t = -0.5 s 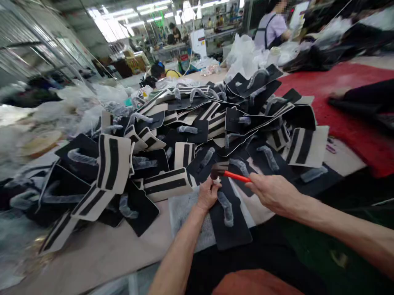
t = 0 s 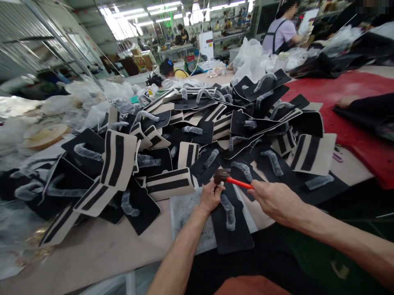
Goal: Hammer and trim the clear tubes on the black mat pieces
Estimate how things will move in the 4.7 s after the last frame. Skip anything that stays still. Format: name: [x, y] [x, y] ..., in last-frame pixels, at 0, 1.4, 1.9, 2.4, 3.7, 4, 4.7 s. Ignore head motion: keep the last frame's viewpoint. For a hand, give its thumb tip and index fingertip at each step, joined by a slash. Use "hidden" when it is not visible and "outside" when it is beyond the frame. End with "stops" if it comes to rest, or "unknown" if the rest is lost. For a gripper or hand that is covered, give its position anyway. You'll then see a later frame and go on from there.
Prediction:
red and black claw hammer: [254, 188] [362, 256] hidden hidden hidden [292, 185] [292, 185]
beige mat piece with black stripes: [313, 154] [311, 148] [312, 129] [243, 92] [236, 95] stops
black mat piece with wrapped handle: [242, 171] [242, 171] [242, 171] [242, 171] [232, 124] [236, 82] [266, 84]
black mat piece with wrapped handle: [273, 163] [273, 163] [273, 163] [273, 163] [279, 147] [269, 91] [259, 116]
left hand: [221, 186]/[222, 186] [330, 184]/[325, 161] [313, 119]/[314, 122] [257, 107]/[253, 104] [228, 116]/[232, 118] [224, 85]/[219, 76] [205, 173]/[206, 172]
right hand: [250, 189]/[258, 196] [361, 240]/[353, 253] unknown

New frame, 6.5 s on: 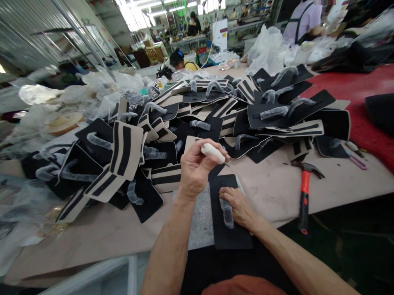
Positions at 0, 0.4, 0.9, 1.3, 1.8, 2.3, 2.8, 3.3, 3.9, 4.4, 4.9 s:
red and black claw hammer: [305, 193] [305, 193] [305, 193] [305, 193] [305, 193] [305, 193] [306, 193] [307, 190] [310, 183] [278, 196] [280, 188]
white-handled punch tool: [214, 153] [194, 168] [219, 174] [221, 176] [225, 176] [225, 176] [233, 180] [235, 182] [232, 181] stops
black mat piece with wrapped handle: [228, 213] [242, 192] [237, 212] [239, 213] stops
left hand: [220, 160]/[219, 152] [200, 168]/[197, 166] [225, 174]/[220, 168] [226, 175]/[223, 174] [229, 176]/[226, 175] [230, 177]/[227, 176] [236, 182]/[237, 179] [236, 184]/[238, 182] stops
right hand: [224, 202]/[218, 200] [240, 189]/[238, 186] [233, 209]/[234, 195] [236, 210]/[238, 193] [235, 211]/[232, 200] [235, 211]/[231, 200] [287, 197]/[298, 191] unknown

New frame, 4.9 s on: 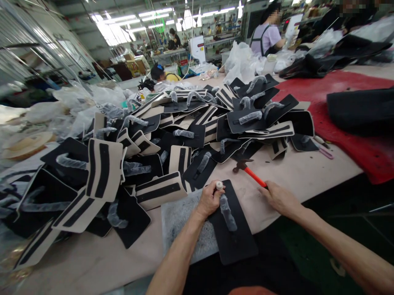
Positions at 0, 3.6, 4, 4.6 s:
white-handled punch tool: [219, 186] hidden outside outside
right hand: [260, 187]/[261, 189] [203, 197]/[199, 196] [213, 176]/[211, 174] [201, 162]/[206, 163]

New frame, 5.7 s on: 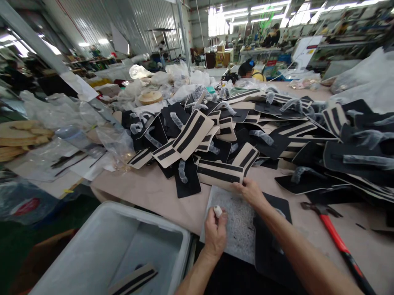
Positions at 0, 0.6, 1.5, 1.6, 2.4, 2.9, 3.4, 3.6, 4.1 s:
red and black claw hammer: [340, 246] [340, 246] [340, 246] [340, 246] [340, 246] [340, 246] [352, 250] [350, 251] [371, 241]
white-handled punch tool: [218, 212] [236, 200] [249, 194] [261, 192] [274, 193] [276, 195] [282, 199] [283, 202] [283, 204]
black mat piece with wrapped handle: [275, 234] [309, 255] [284, 237] [284, 239] [282, 238] [282, 240] [284, 243] stops
left hand: [225, 213]/[225, 213] [245, 204]/[241, 202] [257, 196]/[253, 194] [269, 195]/[265, 193] [281, 195]/[279, 196] [282, 199]/[281, 199] [285, 205]/[286, 203] [286, 207]/[288, 205] [284, 209]/[287, 207]
right hand: [236, 182]/[236, 185] [286, 222]/[298, 210] [285, 223]/[288, 212] [281, 222]/[285, 211] [276, 225]/[278, 216] [275, 225]/[278, 215] [346, 249]/[352, 245] [344, 254]/[346, 253] [360, 240]/[366, 255]

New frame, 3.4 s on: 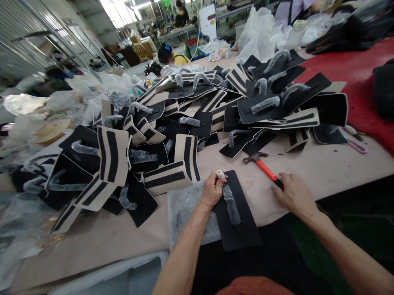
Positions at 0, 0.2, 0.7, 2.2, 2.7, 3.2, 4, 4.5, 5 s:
red and black claw hammer: [276, 181] [276, 182] [269, 177] [268, 176] [269, 182] [275, 187] stops
white-handled punch tool: [220, 175] [222, 176] [223, 177] [222, 177] [222, 177] [225, 176] [190, 173] [209, 174] [211, 174]
black mat piece with wrapped handle: [234, 210] [234, 210] [234, 210] [234, 210] [234, 210] [234, 212] [240, 195] [231, 207] [231, 207]
left hand: [224, 178]/[225, 176] [225, 179]/[226, 177] [225, 181]/[227, 178] [225, 180]/[227, 179] [225, 181]/[226, 173] [230, 176]/[223, 176] [196, 173]/[195, 171] [214, 173]/[212, 172] [215, 173]/[215, 173]
right hand: [272, 184]/[276, 177] [273, 188]/[274, 186] [261, 183]/[270, 189] [258, 181]/[269, 186] [259, 186]/[256, 179] [229, 200]/[221, 199] [236, 189]/[239, 183] [220, 207]/[224, 194] [221, 206]/[224, 196]

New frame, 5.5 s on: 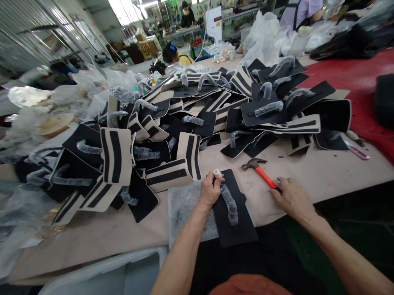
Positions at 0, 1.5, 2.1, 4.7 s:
red and black claw hammer: [275, 187] [267, 183] [269, 187] [269, 187]
white-handled punch tool: [217, 175] [220, 177] [216, 171] [191, 188]
black mat piece with wrapped handle: [233, 208] [233, 208] [231, 209] outside
left hand: [221, 177]/[222, 176] [222, 181]/[224, 177] [223, 174]/[220, 175] [199, 187]/[198, 187]
right hand: [270, 187]/[274, 182] [264, 182]/[269, 193] [227, 203]/[218, 203] [172, 172]/[173, 164]

